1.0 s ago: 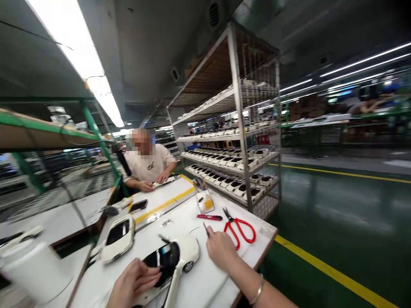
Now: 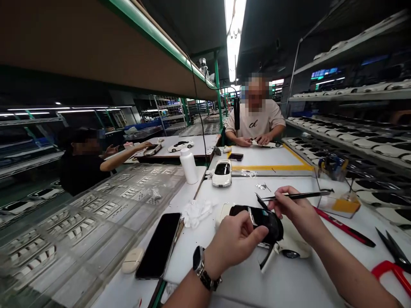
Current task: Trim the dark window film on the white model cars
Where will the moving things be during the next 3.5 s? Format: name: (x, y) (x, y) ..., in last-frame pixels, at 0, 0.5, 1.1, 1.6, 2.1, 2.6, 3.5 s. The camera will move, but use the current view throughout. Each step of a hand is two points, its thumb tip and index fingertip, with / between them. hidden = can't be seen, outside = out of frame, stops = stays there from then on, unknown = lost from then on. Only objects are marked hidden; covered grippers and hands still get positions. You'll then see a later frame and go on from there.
black tweezers: (299, 196) (298, 210) (284, 216) (285, 217) (289, 215) (310, 211) (304, 198)
left hand: (268, 229)/(251, 235) (246, 199)/(247, 218) (240, 194)/(239, 213) (246, 201)/(243, 207) (254, 225)/(255, 226) (254, 225)/(254, 227) (254, 222)/(255, 226)
right hand: (275, 191)/(276, 197) (272, 206)/(285, 214) (268, 213)/(278, 218) (273, 217)/(280, 214) (272, 214)/(282, 216) (287, 202)/(296, 207) (298, 199)/(301, 203)

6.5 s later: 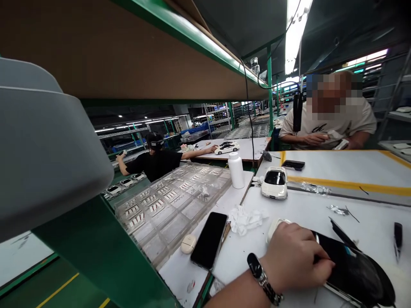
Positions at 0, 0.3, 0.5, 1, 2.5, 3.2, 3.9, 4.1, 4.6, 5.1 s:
small translucent glue bottle: hidden outside outside outside (379, 262) (375, 263) stops
left hand: (332, 265)/(324, 261) (322, 249)/(322, 254) (319, 243)/(316, 249) (323, 245)/(318, 252) (325, 248)/(320, 253) (322, 247)/(319, 254) stops

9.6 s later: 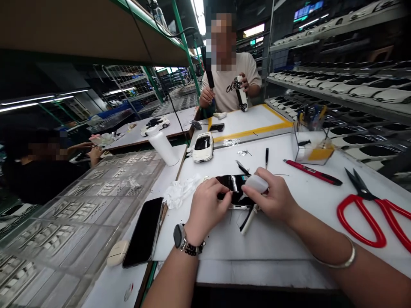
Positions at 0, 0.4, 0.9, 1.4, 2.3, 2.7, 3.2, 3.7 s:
small translucent glue bottle: (255, 185) (253, 185) (250, 187) (249, 189) (248, 188) (255, 183) (282, 152) (283, 160)
right hand: (244, 187)/(261, 191) (244, 187)/(261, 190) (241, 190)/(257, 191) (239, 191)/(256, 193) (239, 192)/(256, 193) (245, 186)/(262, 188) (276, 154)/(292, 154) (278, 161)/(282, 157)

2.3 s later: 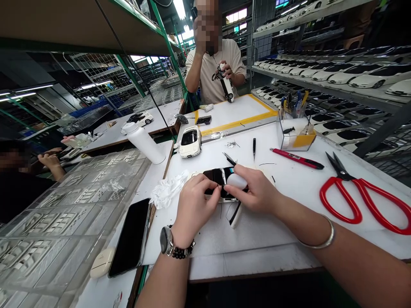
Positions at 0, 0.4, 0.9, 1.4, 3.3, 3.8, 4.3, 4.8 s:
small translucent glue bottle: (236, 181) (243, 175) (268, 141) (269, 150) (267, 147) stops
right hand: (227, 186)/(243, 185) (231, 179)/(249, 180) (262, 144)/(277, 143) (265, 151)/(268, 146) unknown

